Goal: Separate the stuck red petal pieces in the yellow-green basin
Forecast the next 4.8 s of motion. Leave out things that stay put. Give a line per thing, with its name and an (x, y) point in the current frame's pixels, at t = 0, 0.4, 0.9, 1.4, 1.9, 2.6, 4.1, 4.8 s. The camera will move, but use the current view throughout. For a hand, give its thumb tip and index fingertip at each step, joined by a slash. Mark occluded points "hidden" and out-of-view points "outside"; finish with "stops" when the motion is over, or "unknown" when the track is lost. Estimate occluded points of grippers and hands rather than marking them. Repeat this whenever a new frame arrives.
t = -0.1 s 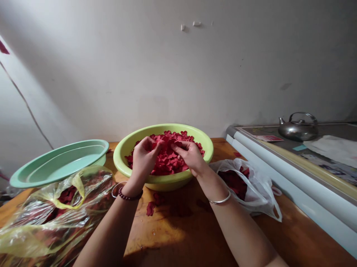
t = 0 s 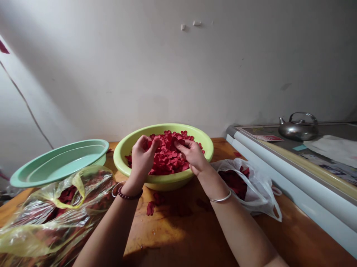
stack of red fabric petals: (177, 143) (172, 145) (172, 146) (178, 143) (177, 146) (172, 142) (171, 143) (169, 144)
left hand: (159, 138)/(151, 147) (166, 140)/(166, 142) (176, 150)/(170, 149) (160, 139)/(149, 134) (178, 153)/(175, 152) (171, 146)/(167, 149) (169, 144)/(165, 146) (163, 140)/(154, 131)
right hand: (171, 141)/(172, 145) (168, 145)/(168, 147) (169, 149)/(177, 149) (171, 141)/(172, 140) (176, 145)/(169, 139) (169, 144)/(179, 142) (168, 144)/(168, 146) (167, 148)/(170, 140)

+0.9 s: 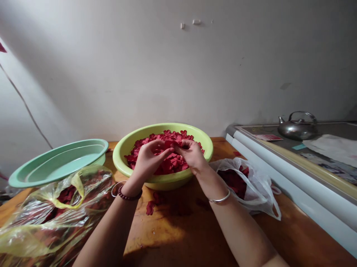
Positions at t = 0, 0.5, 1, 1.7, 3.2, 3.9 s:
left hand: (175, 150)/(169, 148) (159, 139)/(149, 134) (177, 153)/(174, 151) (170, 145)/(167, 148) (169, 143)/(164, 145) (163, 139)/(153, 131)
right hand: (168, 149)/(177, 149) (171, 141)/(171, 139) (175, 144)/(168, 139) (169, 144)/(179, 142) (167, 143)/(168, 146) (166, 147)/(169, 140)

